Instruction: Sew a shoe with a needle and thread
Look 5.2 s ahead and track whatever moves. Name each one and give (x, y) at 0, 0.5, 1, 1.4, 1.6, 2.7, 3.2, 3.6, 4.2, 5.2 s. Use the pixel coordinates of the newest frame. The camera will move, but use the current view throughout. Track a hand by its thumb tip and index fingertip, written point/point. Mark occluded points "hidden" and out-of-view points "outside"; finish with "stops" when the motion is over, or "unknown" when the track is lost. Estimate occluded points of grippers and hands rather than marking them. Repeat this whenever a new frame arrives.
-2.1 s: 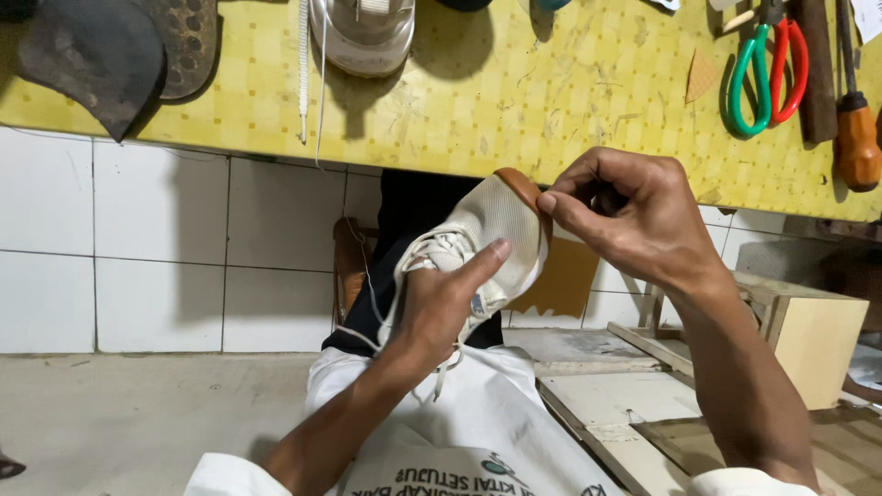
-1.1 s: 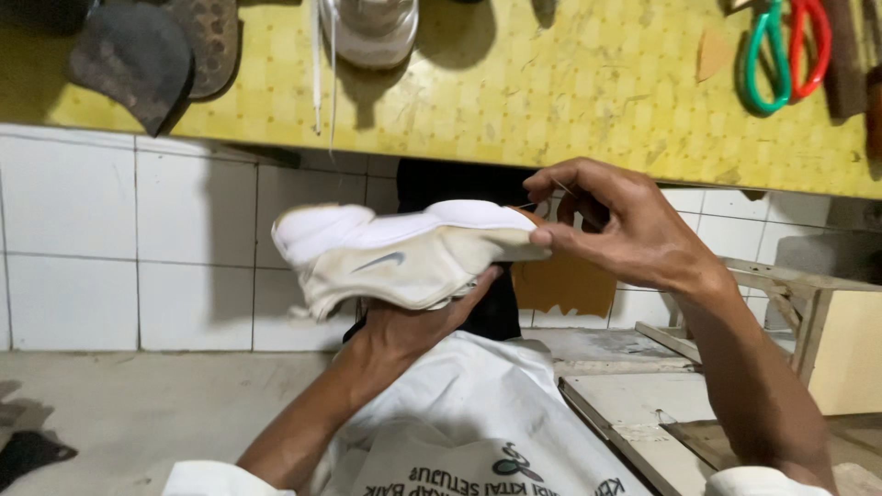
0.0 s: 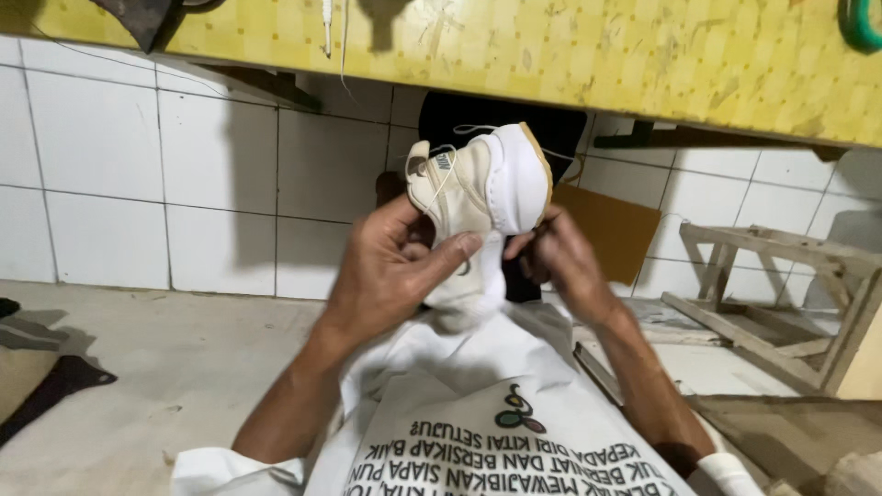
white and beige Nike sneaker: (475, 214) (458, 241) (442, 221) (475, 235) (539, 210) (485, 268) (510, 259) (429, 257) (407, 220) (425, 223)
white sewing thread: (549, 152) (528, 147) (498, 135) (515, 143) (514, 145) (508, 153) (523, 159) (507, 181) (489, 174) (600, 234)
left hand: (486, 248)/(472, 228) (461, 246)/(461, 206) (457, 257)/(430, 255) (469, 255)/(452, 271) (531, 190)/(512, 212) (469, 219)/(472, 183) (356, 241)/(350, 211) (479, 339)/(454, 308) (458, 292)/(436, 300) (460, 260)/(454, 252)
right hand: (540, 261)/(527, 221) (574, 201)/(575, 177) (548, 226)/(549, 209) (526, 330)/(518, 200) (571, 257)/(581, 168) (520, 292)/(524, 214) (577, 318)/(567, 206) (584, 303)/(500, 213) (477, 221)/(495, 209) (696, 223)/(700, 233)

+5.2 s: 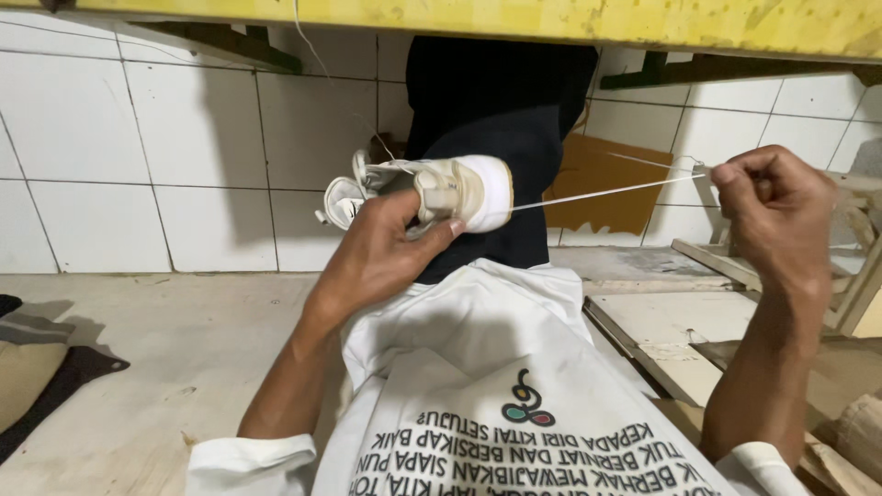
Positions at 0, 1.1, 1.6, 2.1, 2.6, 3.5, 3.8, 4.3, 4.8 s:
white and beige Nike sneaker: (420, 193) (436, 173) (435, 173) (435, 172) (435, 170) (438, 169) (437, 167) (438, 164) (440, 160)
stitching awl needle: hidden (502, 211) (500, 210) (500, 208) (500, 207) (506, 202) (515, 201) (513, 195) (504, 189)
white sewing thread: (613, 190) (537, 193) (537, 194) (536, 192) (536, 193) (541, 188) (540, 187) hidden hidden
left hand: (461, 232)/(455, 223) (472, 225)/(478, 211) (477, 221)/(482, 209) (476, 217)/(479, 209) (479, 217)/(482, 209) (485, 221)/(488, 213) (488, 220)/(493, 212) (492, 208)/(502, 203) (496, 202)/(503, 197)
right hand: (722, 172)/(725, 183) (518, 240)/(507, 214) (519, 236)/(505, 213) (525, 230)/(505, 213) (528, 228)/(506, 208) (533, 221)/(513, 205) (533, 220)/(519, 210) (524, 207)/(518, 205) (512, 202)/(506, 195)

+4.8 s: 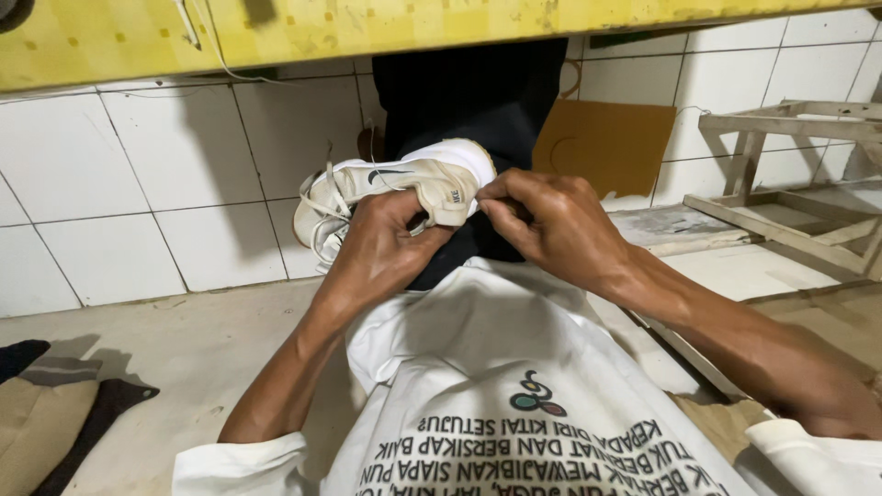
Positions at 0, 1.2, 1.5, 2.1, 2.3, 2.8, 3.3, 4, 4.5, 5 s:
white and beige Nike sneaker: (400, 186) (414, 206) (426, 203) (419, 196) (416, 200) stops
stitching awl needle: (477, 201) (491, 201) (492, 207) (491, 204) (495, 203) (495, 203) (494, 209) (497, 210) (498, 212) (506, 204)
white sewing thread: hidden (411, 233) (396, 221) (402, 211) (397, 213) (394, 223) hidden hidden hidden hidden
left hand: (465, 222)/(472, 216) (387, 255)/(385, 257) (384, 233)/(381, 236) (398, 209)/(404, 200) (363, 222)/(367, 215) (357, 241)/(360, 240) (427, 224)/(431, 224) (445, 227)/(450, 232) (440, 234)/(443, 238) (438, 231)/(441, 235)
right hand: (486, 214)/(479, 206) (501, 219)/(498, 209) (504, 219)/(500, 210) (503, 219)/(497, 209) (506, 219)/(500, 207) (507, 222)/(500, 213) (507, 222)/(500, 214) (506, 221)/(500, 212) (508, 228)/(502, 210) (504, 222)/(490, 159)

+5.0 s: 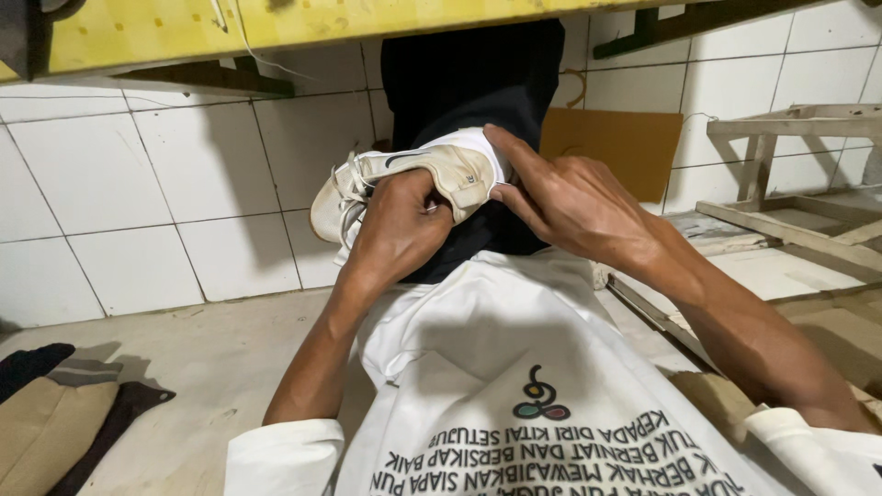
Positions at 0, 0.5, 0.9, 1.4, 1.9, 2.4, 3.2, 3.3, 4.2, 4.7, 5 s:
white and beige Nike sneaker: (413, 179) (420, 172) (421, 172) (420, 173) (426, 167) (429, 162) (436, 166) (434, 166) (413, 191) (478, 242) (520, 283)
stitching awl needle: (507, 182) (515, 176) (501, 176) (493, 174) (545, 155) (555, 168) (520, 176) hidden hidden hidden hidden
white sewing thread: hidden hidden hidden hidden (528, 162) (517, 148) (505, 164) (509, 168) (528, 165) (593, 191) (518, 154)
left hand: (442, 210)/(445, 215) (442, 208)/(446, 213) (434, 209)/(433, 213) (430, 205)/(429, 210) (449, 183)/(443, 195) (444, 177)/(436, 191) (454, 171)/(445, 187) (451, 172)/(443, 186) (402, 216)/(426, 201) (490, 270)/(484, 242) (529, 303)/(526, 288)
right hand: (505, 198)/(490, 139) (505, 192)/(507, 136) (504, 188)/(492, 145) (505, 184)/(486, 144) (561, 165)/(533, 145) (561, 184)/(561, 175) (513, 193)/(513, 177) (521, 194)/(522, 180) (625, 171)/(625, 167) (598, 212)/(601, 202) (588, 223)/(591, 211)

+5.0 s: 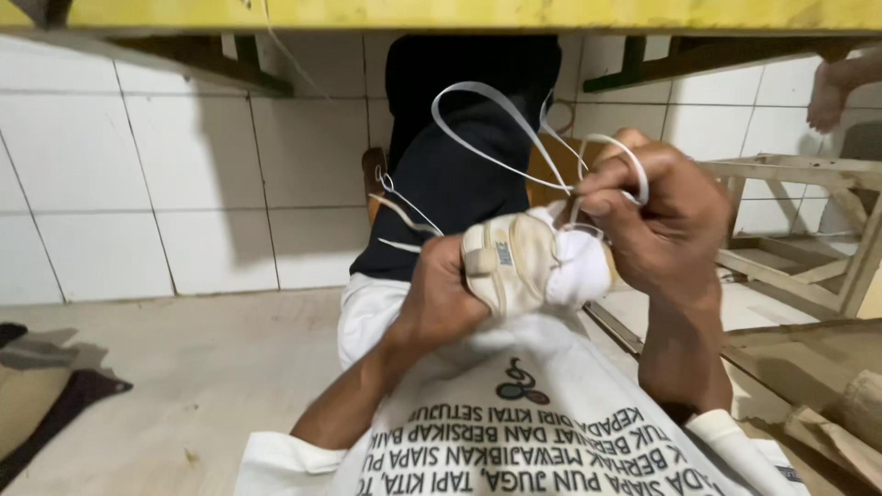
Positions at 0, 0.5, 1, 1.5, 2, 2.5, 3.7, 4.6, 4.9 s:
white and beige Nike sneaker: (521, 265) (492, 258) (492, 258) (487, 258) (404, 172) (405, 173) (413, 174) stops
stitching awl needle: hidden hidden hidden hidden hidden hidden (475, 192) (472, 167) (468, 163)
white sewing thread: (531, 138) (510, 172) (505, 180) (535, 178) (570, 164) (506, 198) (457, 200) (464, 187) (460, 179)
left hand: (523, 293)/(522, 278) (401, 224)/(422, 218) (416, 223)/(434, 219) (473, 286)/(487, 293) (424, 200)/(424, 195) (400, 164)/(391, 200) (404, 204)/(434, 191) (426, 199)/(428, 197) (417, 193)/(427, 191)
right hand: (591, 207)/(595, 198) (539, 188)/(542, 190) (533, 213)/(534, 215) (565, 227)/(562, 219) (649, 193)/(650, 182) (680, 262)/(666, 232) (479, 195)/(479, 196) (479, 164)/(477, 168) (476, 156)/(478, 163)

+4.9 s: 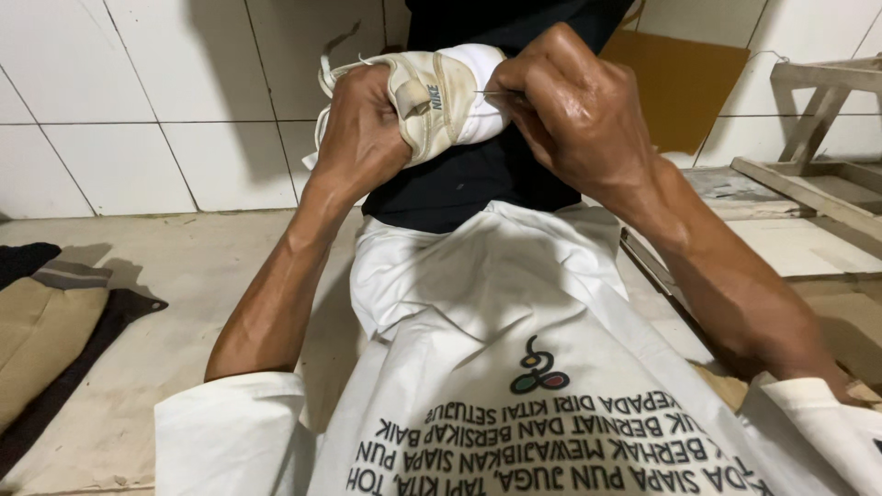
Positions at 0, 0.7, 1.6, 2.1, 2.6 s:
stitching awl needle: (493, 94) (490, 79) (489, 116) (489, 115) (498, 114)
left hand: (426, 131)/(439, 129) (395, 100)/(407, 123) (420, 104)/(366, 148) (421, 106)/(365, 150) (427, 117)/(386, 160)
right hand: (505, 83)/(506, 94) (502, 75)/(504, 85) (523, 145)/(503, 118) (520, 143)/(502, 117) (524, 144)/(509, 120)

